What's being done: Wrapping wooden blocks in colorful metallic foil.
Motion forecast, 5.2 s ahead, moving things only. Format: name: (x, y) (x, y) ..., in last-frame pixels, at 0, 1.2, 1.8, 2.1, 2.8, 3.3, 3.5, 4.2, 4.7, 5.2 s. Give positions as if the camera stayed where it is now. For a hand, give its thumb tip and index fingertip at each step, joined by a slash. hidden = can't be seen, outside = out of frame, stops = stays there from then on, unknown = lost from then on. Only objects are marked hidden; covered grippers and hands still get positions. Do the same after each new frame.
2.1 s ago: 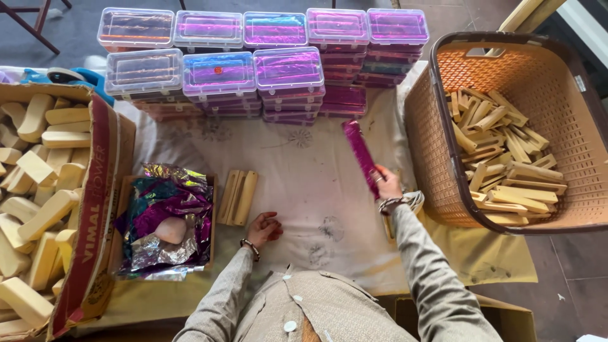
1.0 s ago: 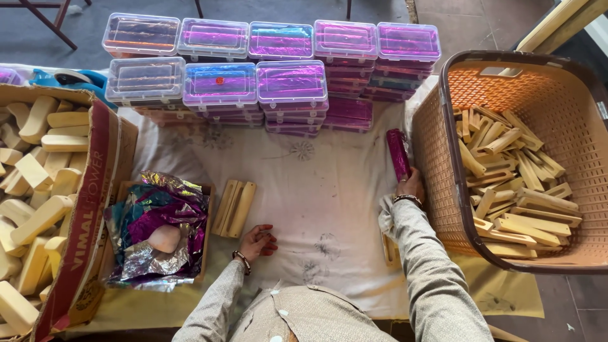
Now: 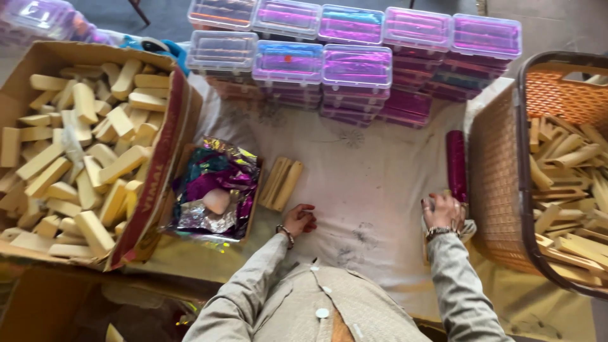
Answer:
purple and silver foil sheet: (204, 218) hidden hidden (237, 215) (241, 218) (260, 218) (291, 212) (324, 202) (327, 182) (340, 204)
left hand: (311, 215)/(314, 207) (234, 203)/(211, 186) (235, 204)/(211, 185) (233, 202)/(210, 185) (229, 198)/(204, 183) (235, 202)/(210, 186) (229, 204)/(212, 186) (318, 214)/(303, 203) (327, 203)/(327, 198) (329, 247)/(335, 220)
right hand: (425, 200)/(432, 195) (369, 222)/(373, 215) (245, 208)/(233, 197) (248, 193)/(243, 181) (256, 214)/(255, 209) (292, 223)/(295, 217) (327, 219)/(331, 215) (348, 230)/(349, 229) (365, 218)/(369, 210) (346, 235)/(344, 217)

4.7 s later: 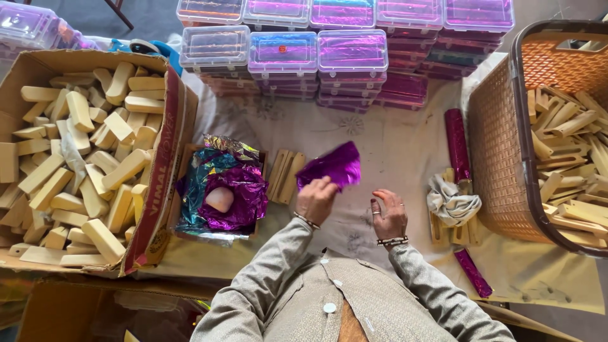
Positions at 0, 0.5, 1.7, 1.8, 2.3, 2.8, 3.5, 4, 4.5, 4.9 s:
purple and silver foil sheet: (332, 168) (345, 189) (341, 197) (343, 197) (355, 180) (357, 183) (355, 181) (357, 181) (349, 198) (351, 198)
grooved wooden block: (292, 178) (292, 178) (292, 178) (292, 178) (292, 178) (306, 175) (308, 178) (328, 165) (346, 191) (337, 208)
grooved wooden block: (283, 177) (283, 177) (283, 177) (283, 177) (283, 177) (292, 168) (306, 168) (316, 167) (333, 187) (337, 190)
left hand: (334, 189)/(333, 185) (339, 233)/(343, 206) (317, 214)/(307, 187) (324, 219)/(328, 194) (340, 224)/(339, 211) (296, 195)/(292, 178) (304, 197)/(293, 184) (320, 183)/(309, 171) (338, 202)/(333, 190) (337, 202)/(337, 194)
right hand: (374, 200)/(377, 192) (355, 220)/(351, 202) (353, 221)/(350, 207) (356, 217)/(351, 204) (347, 214)/(352, 192) (348, 214)/(352, 192) (348, 214)/(351, 193) (348, 216)/(350, 194) (362, 203)/(365, 193) (350, 211)/(348, 190)

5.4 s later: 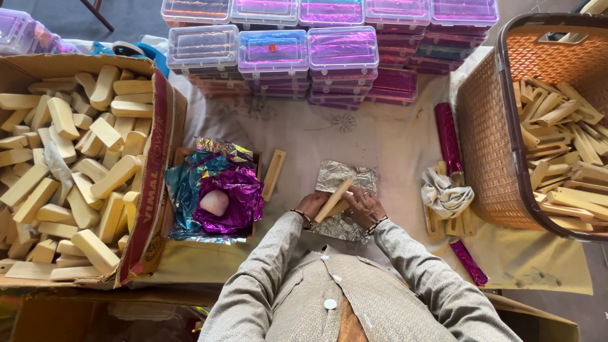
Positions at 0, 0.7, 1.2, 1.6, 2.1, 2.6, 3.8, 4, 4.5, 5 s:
purple and silver foil sheet: (345, 199) (345, 199) (345, 199) (345, 199) (345, 199) (345, 199) (344, 191) stops
grooved wooden block: (337, 209) (334, 211) (335, 212) (339, 211) (333, 216) (339, 223) (393, 189) (397, 191) (335, 190) (343, 196)
grooved wooden block: (334, 199) (338, 202) (334, 194) (339, 190) (333, 204) (338, 203) (387, 188) (391, 189) (336, 184) (344, 191)
left hand: (327, 197)/(334, 198) (330, 199)/(336, 200) (332, 218)/(323, 190) (329, 222)/(319, 186) (330, 222)/(318, 187) (323, 224)/(336, 199) (331, 223)/(333, 202) (332, 219)/(330, 196) (332, 220)/(339, 202) (339, 227)/(334, 200)
right hand: (345, 210)/(343, 192) (350, 205)/(347, 188) (344, 213)/(347, 197) (349, 204)/(351, 188) (345, 218)/(340, 197) (354, 215)/(346, 197) (379, 198)/(390, 189) (383, 198)/(394, 188) (349, 196)/(351, 182) (356, 204)/(358, 190)

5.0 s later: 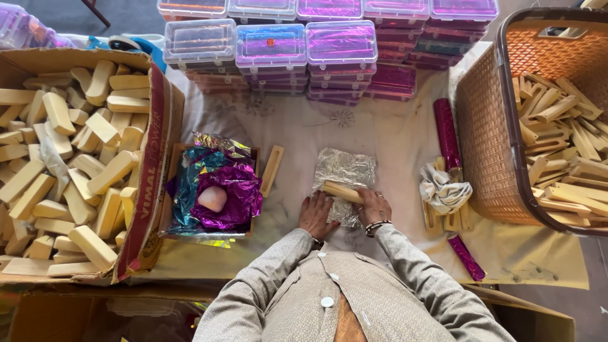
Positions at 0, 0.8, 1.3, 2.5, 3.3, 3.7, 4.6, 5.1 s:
left hand: (339, 225)/(333, 199) (329, 226)/(331, 205) (325, 197)/(325, 193) (328, 201)/(336, 188) (331, 197)/(334, 185) (323, 190)/(331, 181) (331, 202)/(327, 187) (320, 193)/(329, 181)
right hand: (355, 203)/(358, 189) (350, 215)/(352, 198) (355, 205)/(357, 192) (354, 203)/(358, 192) (366, 195)/(354, 182) (352, 193)/(355, 181) (354, 196)/(356, 190) (353, 200)/(353, 184)

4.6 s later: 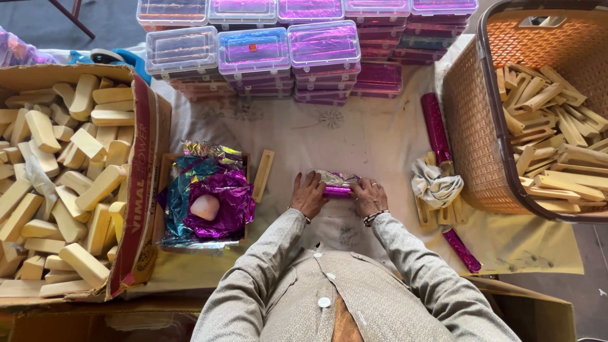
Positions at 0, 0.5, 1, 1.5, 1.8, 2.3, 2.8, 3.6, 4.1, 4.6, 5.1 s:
purple and silver foil sheet: (336, 186) (338, 187) (337, 197) (337, 195) (336, 197) (334, 190) (324, 191) (412, 136) (452, 117) stops
left hand: (328, 200)/(323, 185) (317, 192)/(325, 179) (322, 204)/(322, 191) (322, 201)/(322, 188) (321, 202)/(321, 187) (327, 196)/(328, 179) (325, 191)/(323, 187) (303, 197)/(298, 188) (303, 200)/(301, 192) stops
right hand: (351, 193)/(352, 187) (350, 197)/(349, 181) (351, 202)/(352, 195) (351, 206)/(352, 191) (351, 206)/(350, 193) (353, 203)/(342, 201) (339, 214)/(334, 195) (416, 160)/(421, 145) (448, 139)/(461, 128) (451, 143)/(460, 135) (457, 144)/(456, 141)

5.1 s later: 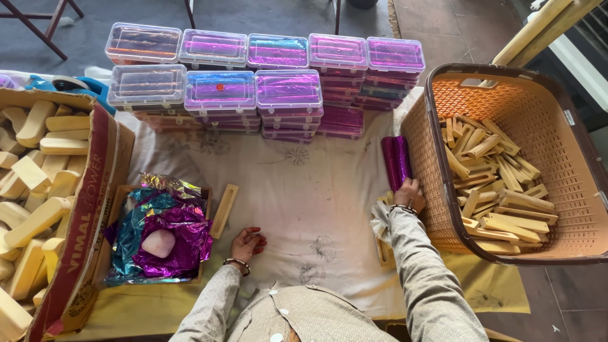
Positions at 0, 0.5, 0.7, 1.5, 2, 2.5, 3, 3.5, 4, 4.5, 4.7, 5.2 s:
grooved wooden block: (224, 211) (224, 211) (229, 204) (292, 235) (282, 229) (282, 230) (283, 232) (300, 248) (295, 256) stops
crumpled white cloth: (381, 220) (404, 233) (403, 235) (323, 258) (326, 265) stops
grooved wooden block: hidden hidden hidden (403, 229) (403, 229) (401, 226) (400, 221) (312, 217) (295, 244) (283, 237) (282, 238) (277, 235)
small bunch of wooden blocks: hidden hidden hidden (387, 219) (387, 219) (387, 219) (387, 219) (387, 219) (387, 219) (386, 222) (387, 222) (271, 245)
left hand: (258, 236)/(259, 229) (260, 232)/(260, 225) (242, 229)/(239, 212) (271, 252)/(284, 238) (270, 246)/(269, 232) (271, 251)/(269, 233) (272, 250)/(271, 233) (279, 254)/(285, 243) (279, 250)/(281, 236) (265, 247)/(263, 231) (265, 247)/(262, 230) (268, 250)/(259, 221)
right hand: (408, 185)/(408, 182) (371, 212)/(377, 204) (376, 223)/(377, 212) (338, 234)/(336, 223) (374, 234)/(389, 235) (396, 240)/(407, 231) (398, 233)/(408, 225) (324, 232)/(324, 220) (316, 247)/(310, 237) (390, 233)/(399, 227) (393, 232)/(398, 229) (297, 247)/(299, 234)

